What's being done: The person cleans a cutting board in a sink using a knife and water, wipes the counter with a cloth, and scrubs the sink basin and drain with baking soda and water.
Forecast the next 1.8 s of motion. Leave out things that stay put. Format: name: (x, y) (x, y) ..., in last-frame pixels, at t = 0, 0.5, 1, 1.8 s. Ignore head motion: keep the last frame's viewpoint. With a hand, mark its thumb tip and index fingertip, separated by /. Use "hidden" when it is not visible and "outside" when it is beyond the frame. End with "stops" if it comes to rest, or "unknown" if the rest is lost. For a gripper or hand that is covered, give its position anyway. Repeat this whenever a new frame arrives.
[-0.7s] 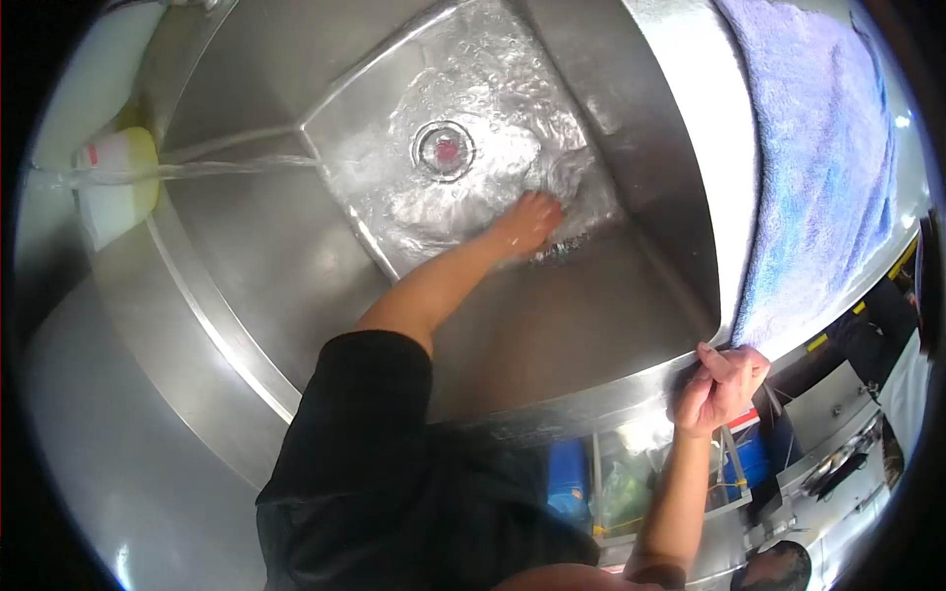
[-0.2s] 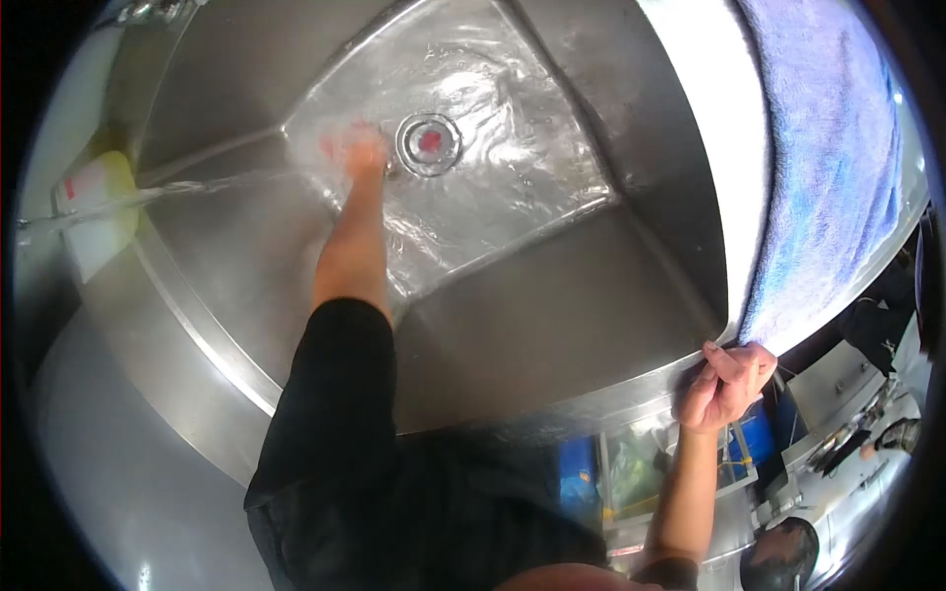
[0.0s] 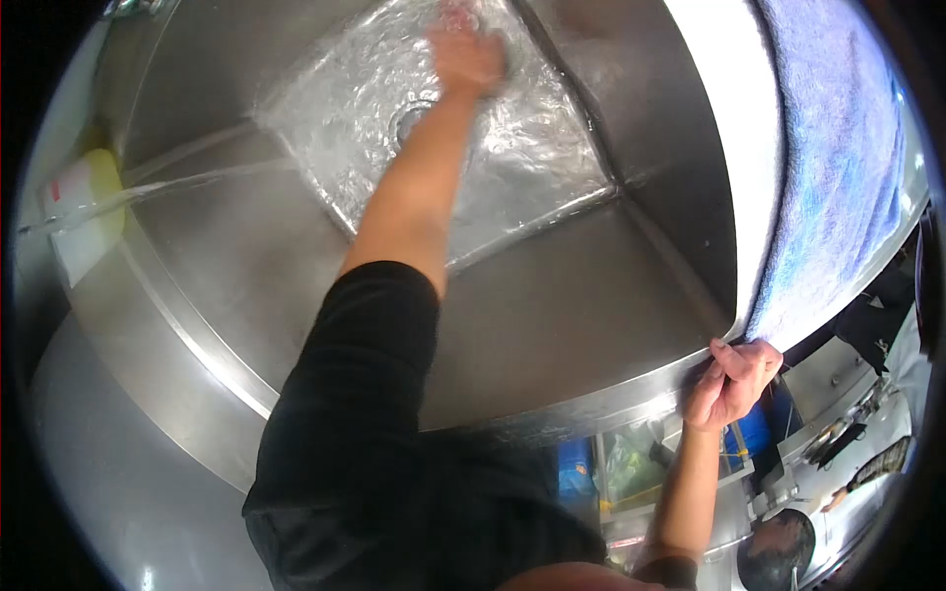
left hand: (489, 29)/(459, 13) (498, 233)/(523, 211) (371, 84)/(337, 92) (368, 189)/(348, 184)

